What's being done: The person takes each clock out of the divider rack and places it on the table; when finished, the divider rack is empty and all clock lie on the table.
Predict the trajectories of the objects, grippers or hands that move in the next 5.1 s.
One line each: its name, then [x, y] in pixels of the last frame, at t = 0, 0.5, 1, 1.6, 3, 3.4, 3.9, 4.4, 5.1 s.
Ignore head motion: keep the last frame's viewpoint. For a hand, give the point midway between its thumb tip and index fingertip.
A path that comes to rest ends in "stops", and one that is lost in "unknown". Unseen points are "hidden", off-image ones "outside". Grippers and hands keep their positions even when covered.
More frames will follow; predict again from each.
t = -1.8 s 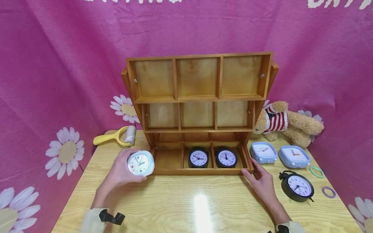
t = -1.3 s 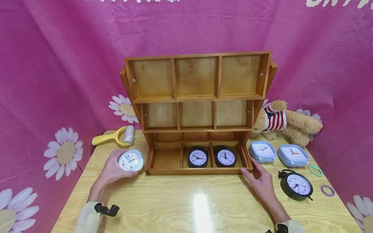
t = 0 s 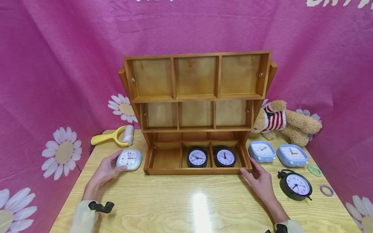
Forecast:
black round alarm clock: [197, 157] [197, 157] [197, 157] [197, 157] [198, 157] [198, 156] [199, 156] [198, 153] [182, 150]
left hand: [130, 157] [128, 158] [127, 158] [135, 154] [199, 154] [202, 162] [202, 159] [201, 152] [185, 150]

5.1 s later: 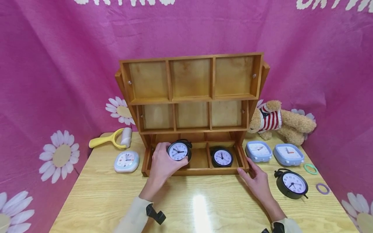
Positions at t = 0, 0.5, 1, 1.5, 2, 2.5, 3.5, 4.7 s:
black round alarm clock: [179, 151] [155, 155] [137, 158] [107, 164] [96, 168] [98, 168] [100, 165] [100, 165]
left hand: [182, 150] [158, 154] [141, 156] [112, 162] [101, 165] [102, 165] [108, 157] [174, 154]

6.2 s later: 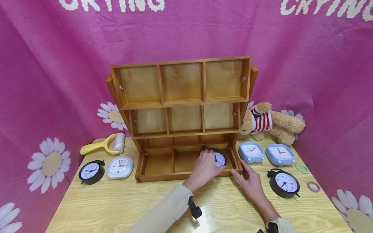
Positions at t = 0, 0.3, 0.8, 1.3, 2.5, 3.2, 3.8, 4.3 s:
black round alarm clock: [217, 159] [217, 159] [218, 159] [218, 155] [181, 167] [128, 189] [114, 199] [110, 200]
left hand: [219, 159] [221, 161] [220, 160] [220, 152] [184, 163] [134, 183] [121, 193] [116, 194]

